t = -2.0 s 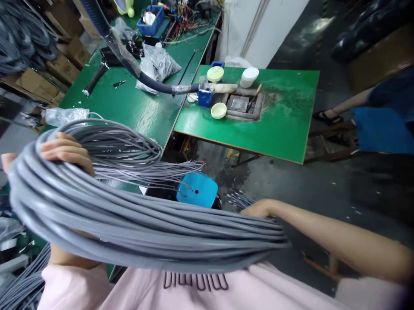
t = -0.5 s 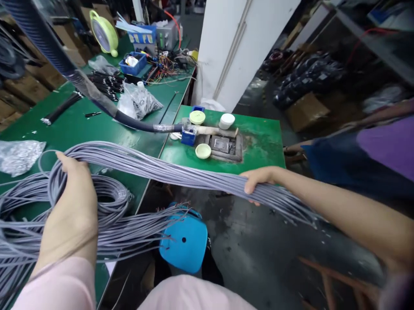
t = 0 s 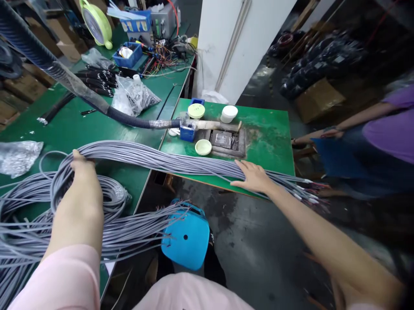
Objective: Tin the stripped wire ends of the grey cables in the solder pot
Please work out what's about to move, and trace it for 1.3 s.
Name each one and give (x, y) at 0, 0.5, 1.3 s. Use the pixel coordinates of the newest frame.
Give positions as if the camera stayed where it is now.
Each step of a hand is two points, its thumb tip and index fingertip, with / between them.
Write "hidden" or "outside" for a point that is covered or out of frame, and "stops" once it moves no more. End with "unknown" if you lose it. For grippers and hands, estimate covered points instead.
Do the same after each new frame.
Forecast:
bundle of long grey cables: (165, 162) (166, 165) (172, 168)
left hand: (77, 140)/(90, 142) (120, 154)/(112, 151) (168, 241)/(160, 236)
right hand: (231, 181)/(235, 162) (234, 181)/(239, 165) (239, 186)/(240, 168)

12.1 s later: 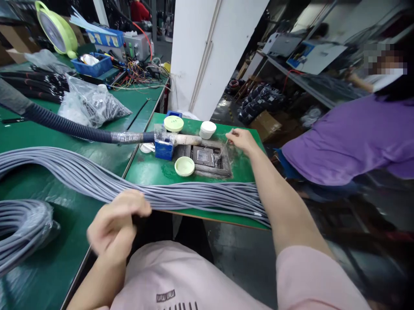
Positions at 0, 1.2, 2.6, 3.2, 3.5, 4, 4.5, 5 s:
wooden-handled metal scraper: (226, 146) (211, 151) (218, 150) stops
single grey cable with stripped wires: hidden hidden hidden hidden hidden hidden (225, 218) (225, 247)
left hand: (138, 203)/(142, 195) (159, 185)/(160, 185) (163, 187)/(163, 184) (176, 198)/(171, 185) (177, 193)/(175, 180) (200, 223)/(202, 215) (201, 219)/(201, 215) (208, 242)/(208, 222)
right hand: (225, 136)/(227, 139) (215, 146)/(215, 146) (229, 146)/(232, 138) (240, 209)/(239, 192) (251, 194)/(244, 185) (228, 236)/(221, 227) (221, 243)/(210, 219) (255, 230)/(242, 222)

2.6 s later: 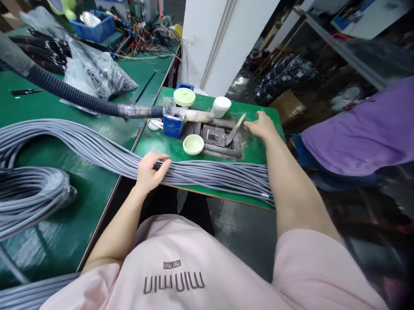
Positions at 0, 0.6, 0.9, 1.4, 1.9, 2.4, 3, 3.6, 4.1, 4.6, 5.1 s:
single grey cable with stripped wires: hidden hidden hidden hidden (233, 193) (230, 219) (207, 231) (208, 232) (206, 218) (206, 207) (212, 199)
left hand: (171, 162)/(171, 159) (184, 174)/(178, 162) (184, 169)/(183, 157) (205, 198)/(208, 191) (208, 193)/(208, 190) (213, 213)/(215, 197) (216, 201)/(213, 198) (205, 187)/(202, 189) (207, 188)/(202, 190) (209, 176)/(208, 177) (188, 172)/(188, 168)
right hand: (243, 124)/(248, 116) (248, 188)/(249, 172) (262, 174)/(256, 165) (233, 211)/(227, 203) (226, 216)/(217, 195) (264, 206)/(250, 198) (214, 208)/(208, 209) (218, 207)/(211, 205) (213, 192)/(207, 187) (213, 165)/(209, 168) (195, 142)/(198, 145)

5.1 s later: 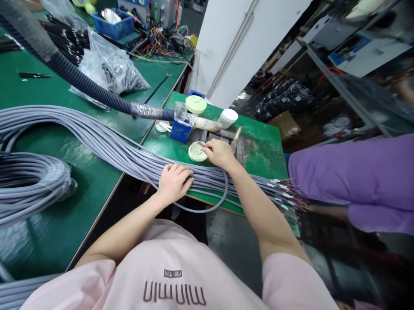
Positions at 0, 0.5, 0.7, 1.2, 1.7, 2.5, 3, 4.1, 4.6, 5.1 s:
single grey cable with stripped wires: (213, 208) (214, 206) (218, 202) (218, 199) (215, 199) (220, 201) (220, 199) (207, 230) (204, 228) (198, 230)
left hand: (193, 178)/(193, 174) (192, 179)/(195, 174) (193, 178)/(194, 174) (194, 177)/(195, 173) (196, 177)/(196, 172) (195, 177)/(195, 173) (194, 177)/(195, 173) (213, 186)/(209, 177) (202, 178)/(202, 181) (211, 189)/(210, 191)
right hand: (203, 148)/(204, 152) (199, 149)/(202, 152) (214, 143)/(215, 147) (229, 143)/(228, 146) (227, 143)/(227, 145) (229, 142)/(228, 147) (228, 144)/(227, 147) (213, 178)/(211, 187) (206, 193)/(201, 201) (210, 191)/(207, 200)

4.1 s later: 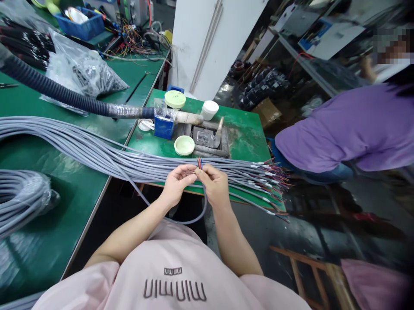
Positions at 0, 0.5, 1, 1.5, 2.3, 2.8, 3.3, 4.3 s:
single grey cable with stripped wires: (196, 220) (192, 218) (188, 220) (185, 221) (188, 227) (225, 230) (209, 194) (212, 182)
left hand: (197, 176)/(194, 168) (185, 170)/(187, 174) (195, 180)/(196, 182) (196, 182)/(196, 182) (183, 174)/(189, 173) (179, 172)/(180, 164) (167, 171)/(166, 160) (166, 169)/(166, 159)
right hand: (196, 169)/(196, 178) (191, 184)/(188, 193) (195, 181)/(194, 191) (195, 172)/(192, 175) (197, 186)/(187, 182) (214, 160)/(209, 150) (194, 131)/(191, 132) (201, 121)/(199, 123)

